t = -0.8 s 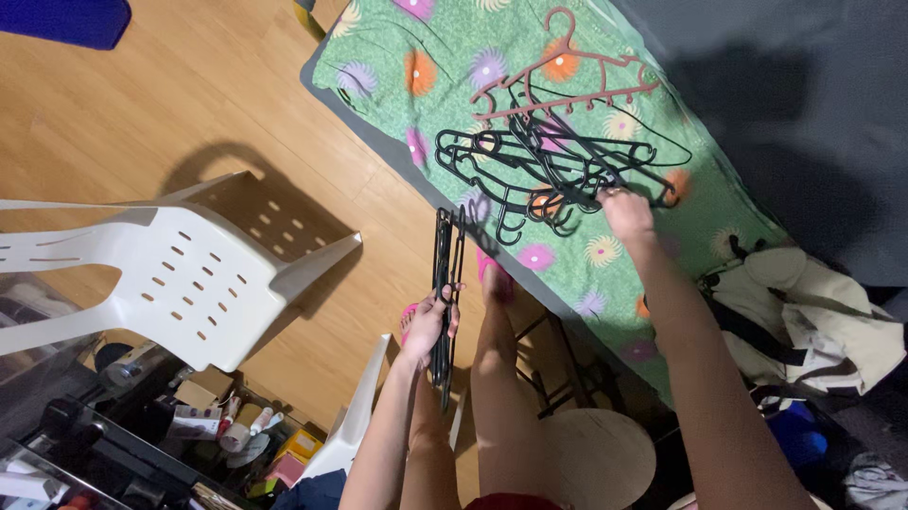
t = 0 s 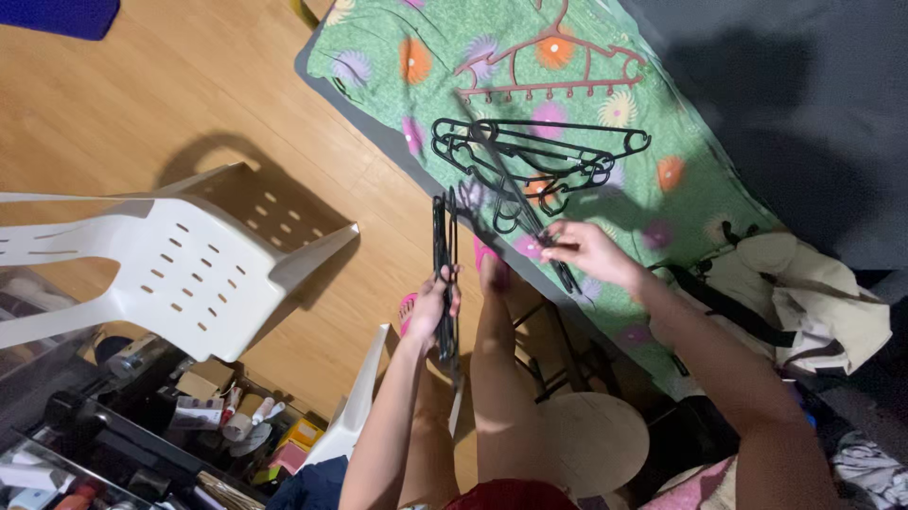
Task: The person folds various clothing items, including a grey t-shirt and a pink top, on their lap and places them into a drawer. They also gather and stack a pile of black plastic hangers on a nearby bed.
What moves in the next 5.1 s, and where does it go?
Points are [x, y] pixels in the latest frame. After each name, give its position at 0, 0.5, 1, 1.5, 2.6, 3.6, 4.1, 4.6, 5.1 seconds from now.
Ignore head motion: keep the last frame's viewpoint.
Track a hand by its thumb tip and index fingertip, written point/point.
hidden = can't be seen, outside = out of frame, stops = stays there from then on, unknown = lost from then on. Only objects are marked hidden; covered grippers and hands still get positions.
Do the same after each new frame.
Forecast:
stack of black hangers: [445, 283] [479, 250] [526, 242] [518, 232] [423, 398] [525, 319] [501, 316] [421, 306] [406, 336]
tangled bunch of black hangers: [528, 213] [601, 192] [607, 192] [608, 220] [653, 219] [569, 269] [565, 287] [542, 263] [531, 268]
left hand: [445, 266]/[462, 270] [479, 237]/[496, 228] [553, 276]/[544, 231] [545, 254]/[541, 233] [392, 425]/[382, 424] [502, 310]/[488, 230] [501, 290]/[503, 243] [423, 259]/[401, 244] [430, 267]/[423, 234]
right hand: [548, 252]/[540, 239] [625, 262]/[616, 253] [628, 271]/[622, 260] [652, 269]/[637, 246] [706, 241]/[682, 227] [548, 278]/[505, 248] [522, 274]/[495, 254] [527, 267]/[505, 245] [520, 281]/[497, 265]

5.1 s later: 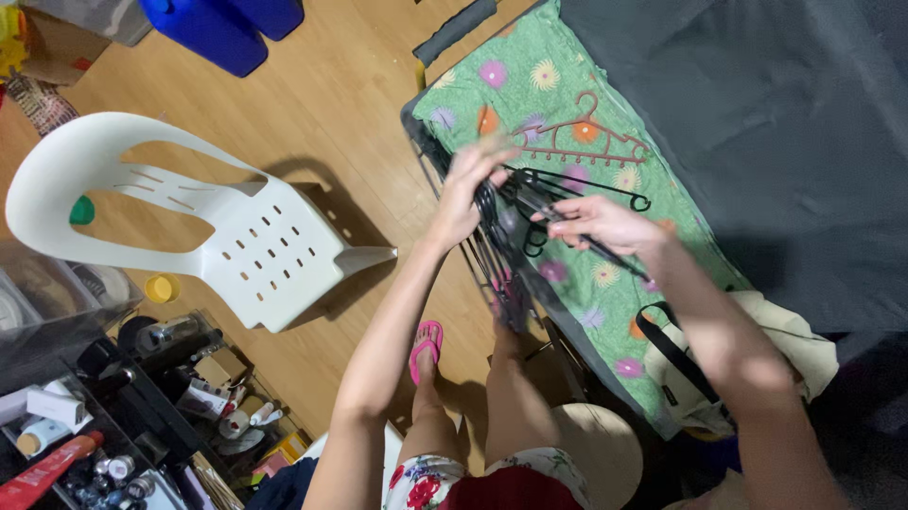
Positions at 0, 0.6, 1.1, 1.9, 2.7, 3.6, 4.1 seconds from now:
stack of black hangers: [480, 227] [485, 260] [424, 246] [463, 220] [473, 192] [468, 187] [412, 184]
small bunch of black hangers: [567, 191] [567, 191] [567, 191] [554, 156] [511, 180] hidden hidden
pink plastic hanger: [582, 137] [582, 137] [582, 137] [582, 137] [582, 137] [574, 166] [475, 188]
left hand: [507, 181]/[514, 149] [491, 245]/[500, 229] [443, 264]/[456, 234] [454, 255]/[471, 239] [490, 196]/[506, 173] [463, 200]/[459, 167] [405, 176]/[376, 157]
right hand: [552, 229]/[535, 222] [528, 270]/[514, 269] [556, 264]/[562, 248] [572, 185]/[576, 184] [510, 186]/[504, 189] [581, 176]/[577, 177] [459, 206]/[457, 211]

